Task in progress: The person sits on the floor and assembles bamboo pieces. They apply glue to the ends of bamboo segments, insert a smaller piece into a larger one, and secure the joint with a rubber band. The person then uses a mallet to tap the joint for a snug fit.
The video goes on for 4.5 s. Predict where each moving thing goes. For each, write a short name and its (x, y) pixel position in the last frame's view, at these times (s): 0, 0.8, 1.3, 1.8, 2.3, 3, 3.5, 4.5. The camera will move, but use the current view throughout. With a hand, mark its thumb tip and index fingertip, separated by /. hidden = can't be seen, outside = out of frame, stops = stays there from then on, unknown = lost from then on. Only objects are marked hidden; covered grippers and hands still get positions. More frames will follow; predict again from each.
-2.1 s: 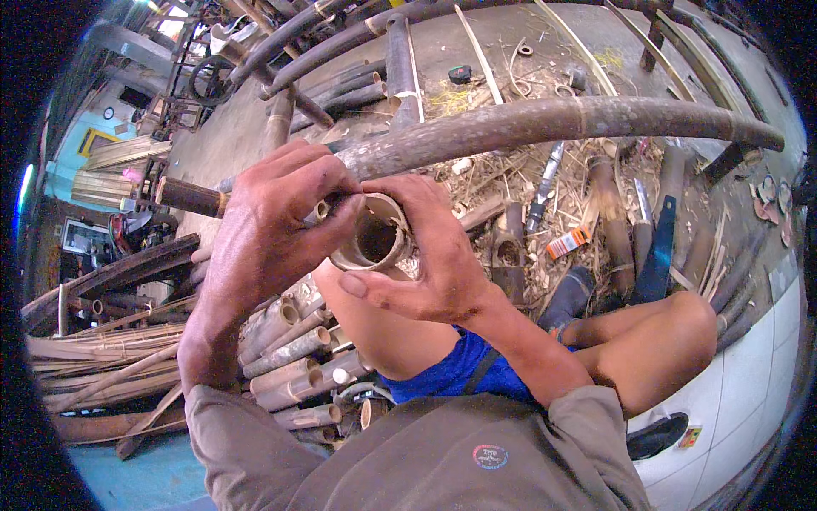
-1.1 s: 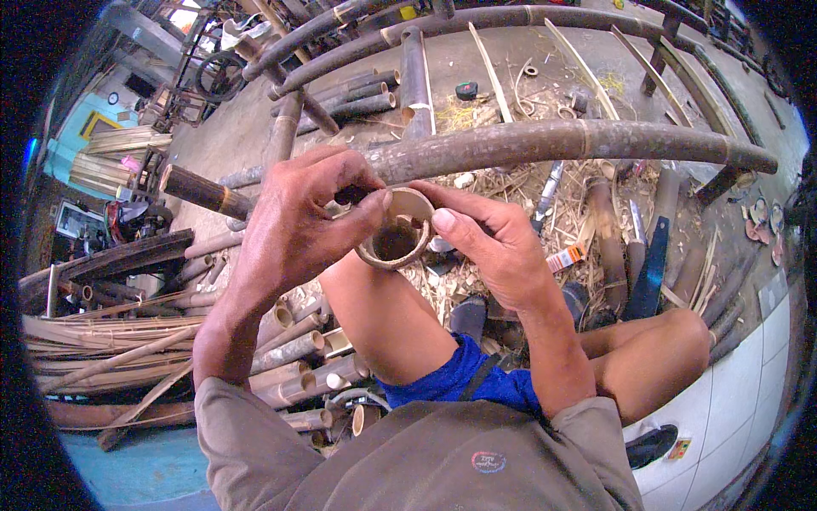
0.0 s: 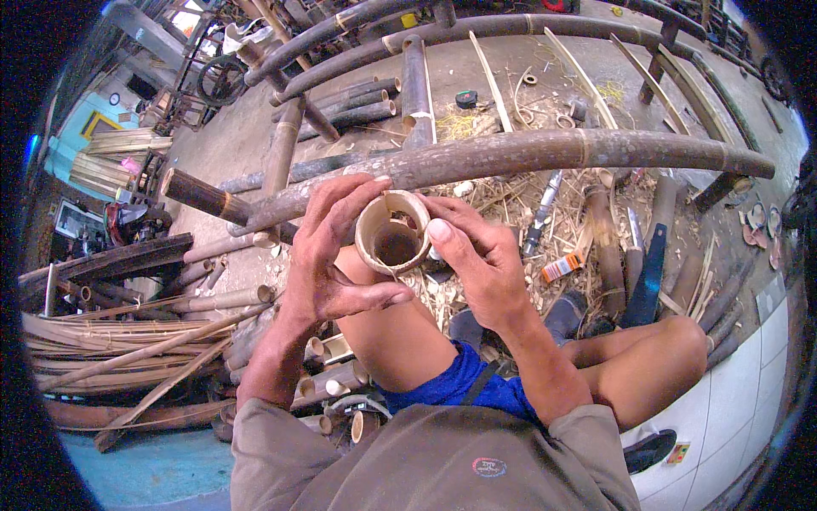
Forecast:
notched bamboo tube: (392, 234) (391, 237) (397, 238) (369, 242) (359, 258) (349, 264) (353, 270) (364, 258)
small curved bamboo fragment: hidden hidden hidden (404, 234) (387, 253) (394, 252) (388, 263) hidden
left hand: (413, 293)/(384, 182) (405, 287)/(383, 190) (407, 287)/(388, 192) (383, 284)/(364, 195) (369, 302)/(358, 205) (354, 306)/(344, 215) (358, 319)/(352, 222) (384, 301)/(353, 215)
right hand: (432, 227)/(414, 206) (433, 224)/(412, 207) (440, 241)/(420, 199) (390, 286)/(402, 197) (403, 281)/(385, 231) (393, 295)/(393, 221) (388, 292)/(365, 232) (397, 269)/(393, 219)

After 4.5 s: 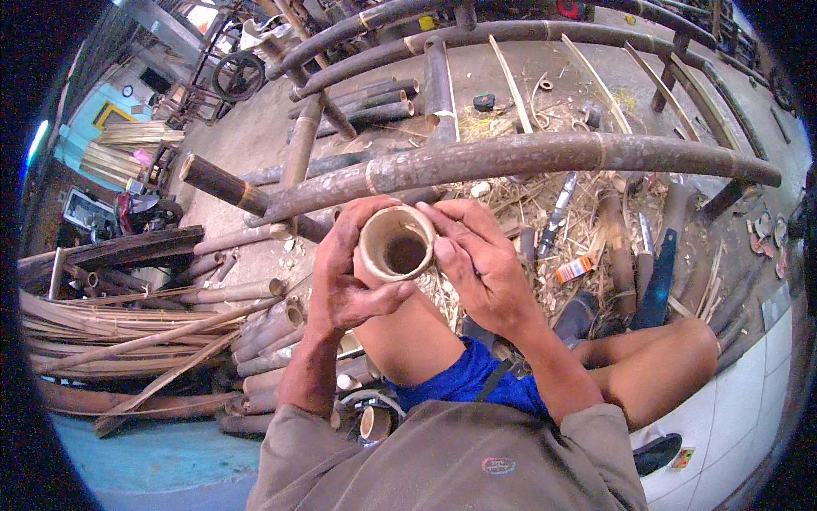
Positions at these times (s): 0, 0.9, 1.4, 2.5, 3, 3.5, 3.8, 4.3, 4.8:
notched bamboo tube: (397, 243) (529, 254) (545, 264) (539, 278) (534, 281) stops
left hand: (414, 285)/(387, 200) (531, 292)/(540, 217) (549, 287)/(553, 235) (561, 283)/(553, 265) (565, 299)/(552, 272) (562, 301)/(552, 268) (563, 302)/(551, 270) (563, 302)/(549, 272) (564, 308)/(556, 275)
right hand: (430, 254)/(426, 206) (558, 284)/(579, 214) (596, 289)/(595, 237) (581, 294)/(581, 274) (577, 292)/(577, 290) (577, 294)/(576, 294) (578, 294)/(577, 294) (576, 295)/(576, 296) (581, 291)/(581, 279)

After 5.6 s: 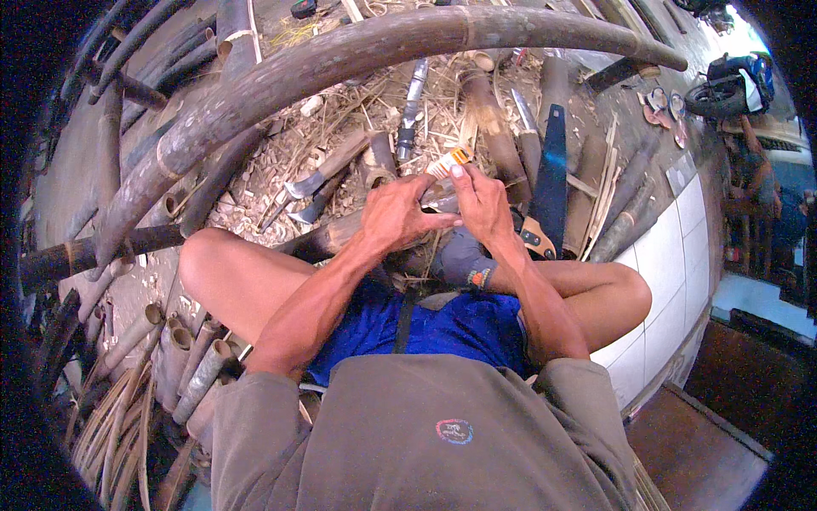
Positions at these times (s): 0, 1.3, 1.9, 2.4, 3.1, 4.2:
notched bamboo tube: (406, 215) (418, 198) (421, 197) (415, 194) (401, 172) (421, 182)
left hand: (457, 225)/(433, 181) (452, 217)/(425, 177) (433, 224)/(420, 173) (429, 213)/(420, 172) (443, 128)/(432, 132) (447, 134)/(448, 147)
right hand: (456, 171)/(456, 175) (449, 196)/(456, 167) (437, 204)/(445, 189) (434, 199)/(441, 177) (476, 169)/(480, 145) (467, 163)/(487, 129)

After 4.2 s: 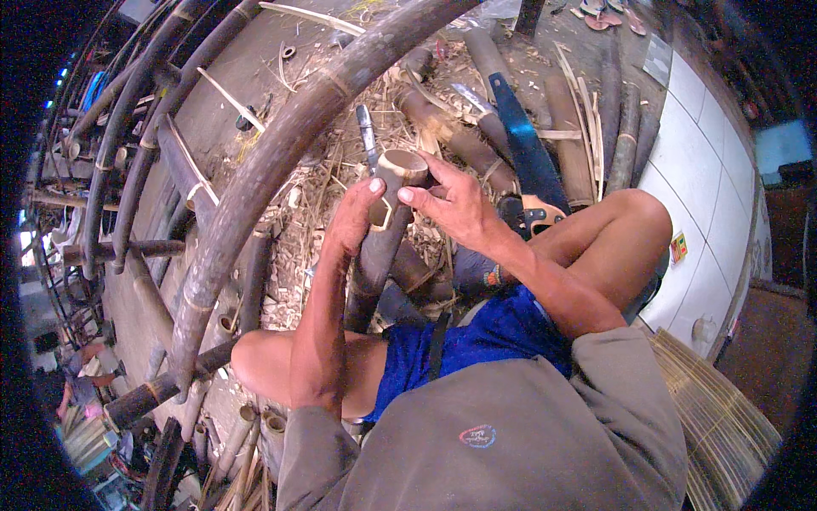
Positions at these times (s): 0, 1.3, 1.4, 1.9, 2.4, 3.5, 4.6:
notched bamboo tube: (382, 230) (386, 235) (387, 234) (382, 235) (383, 236) (352, 239) (372, 250)
small white glue bottle: hidden hidden hidden hidden hidden (616, 252) (422, 214)
left hand: (379, 179)/(397, 184) (382, 178)/(403, 177) (385, 179)/(404, 179) (382, 180)/(403, 185) (374, 182)/(381, 183) (357, 179)/(346, 202) (378, 189)/(391, 199)
right hand: (402, 196)/(412, 152) (408, 194)/(421, 163) (410, 195)/(427, 160) (406, 195)/(411, 162) (394, 190)/(398, 161) (618, 243)/(622, 246) (423, 222)/(424, 209)

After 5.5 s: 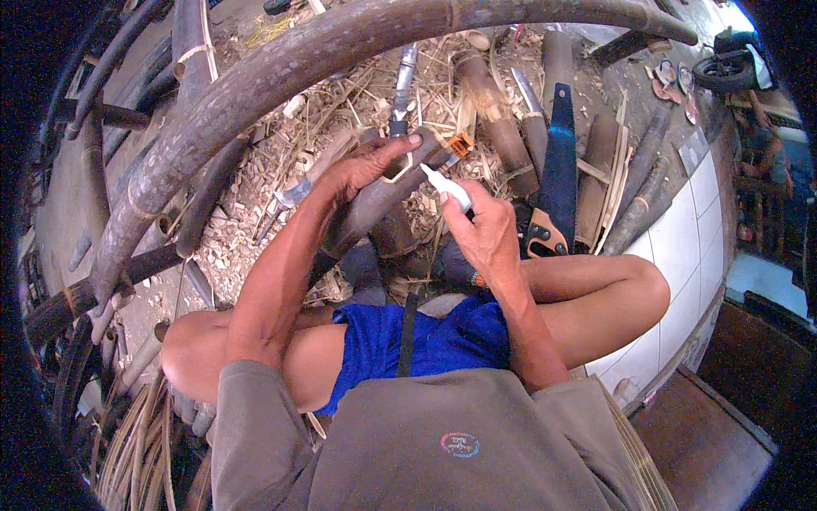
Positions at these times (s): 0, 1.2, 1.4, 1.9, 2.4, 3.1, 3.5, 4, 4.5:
notched bamboo tube: (374, 202) (372, 207) (373, 205) (356, 212) (336, 230) (328, 231) stops
small white glue bottle: (449, 190) (433, 204) (450, 193) (525, 178) (466, 198) (434, 185) (426, 185) stops
left hand: (421, 140)/(414, 154) (420, 145)/(406, 155) (417, 147)/(407, 158) (434, 190)/(405, 161) (412, 208)/(382, 180) (406, 198)/(379, 178) stops
right hand: (450, 196)/(454, 187) (432, 211)/(438, 204) (446, 200)/(451, 194) (523, 181)/(523, 171) (466, 201)/(465, 196) (429, 189)/(433, 181) (422, 187)/(428, 182) (416, 191)/(423, 186) (413, 192)/(422, 188)

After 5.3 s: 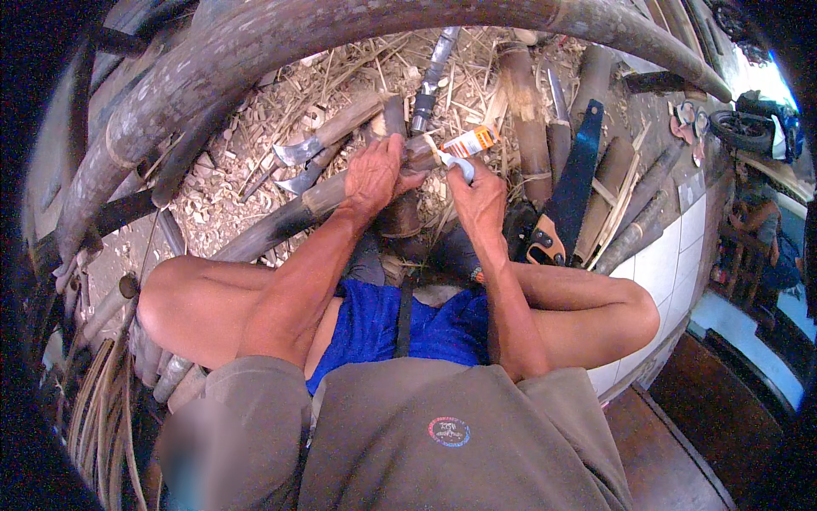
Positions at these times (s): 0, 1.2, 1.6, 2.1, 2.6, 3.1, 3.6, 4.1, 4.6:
notched bamboo tube: (327, 197) (352, 183) (372, 169) (367, 239) (369, 277) (375, 267) (398, 285) (385, 300) (373, 287)
small white glue bottle: (460, 166) (515, 164) (577, 190) (617, 238) (600, 251) (557, 285) (566, 322) (564, 340) (555, 331)
left hand: (418, 180)/(396, 151) (425, 173)/(401, 145) (437, 143)/(413, 135) (393, 301)/(407, 197) (399, 331)/(418, 252) (407, 319)/(439, 237) (427, 325)/(449, 263) (421, 337)/(434, 278) (401, 331)/(428, 269)
right hand: (452, 167)/(457, 158) (528, 163)/(503, 160) (593, 197)/(566, 186) (633, 249)/(614, 223) (619, 262)/(588, 231) (560, 302)/(547, 275) (564, 338)/(560, 318) (556, 358)/(557, 340) (550, 349)/(551, 332)

